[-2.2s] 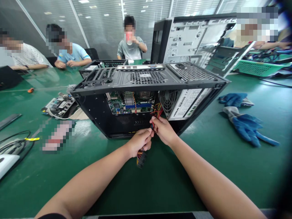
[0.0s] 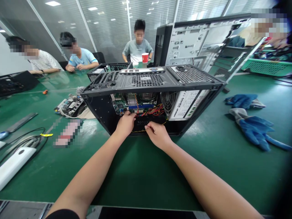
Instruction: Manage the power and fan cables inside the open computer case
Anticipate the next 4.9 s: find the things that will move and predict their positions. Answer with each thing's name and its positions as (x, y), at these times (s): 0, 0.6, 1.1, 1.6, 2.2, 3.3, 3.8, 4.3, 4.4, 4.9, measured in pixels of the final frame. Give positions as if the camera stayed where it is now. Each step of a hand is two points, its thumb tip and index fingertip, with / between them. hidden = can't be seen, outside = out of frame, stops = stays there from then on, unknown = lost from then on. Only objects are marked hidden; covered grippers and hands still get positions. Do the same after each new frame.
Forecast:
twisted yellow and black cable: (145, 129) (145, 128) (151, 123) (150, 125) (151, 127) stops
left hand: (134, 119)/(137, 115) (139, 130)/(140, 131) (141, 123)/(141, 125) (143, 134)/(143, 127) (140, 133)/(140, 132) (137, 135)/(137, 136) (138, 134)/(137, 138) (140, 136)/(142, 137) (141, 136)/(143, 138) (142, 138)/(141, 134)
right hand: (146, 127)/(149, 132) (146, 127)/(148, 133) (143, 129)/(147, 138) (148, 120)/(149, 130) (146, 123)/(147, 133) (141, 124)/(144, 134) unknown

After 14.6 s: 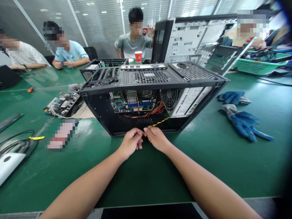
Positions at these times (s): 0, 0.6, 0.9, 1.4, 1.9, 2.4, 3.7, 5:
left hand: (143, 132)/(143, 135) (144, 133)/(143, 136) (143, 133)/(143, 135) (145, 138)/(144, 137) (144, 137)/(144, 137) (141, 135)/(141, 135) stops

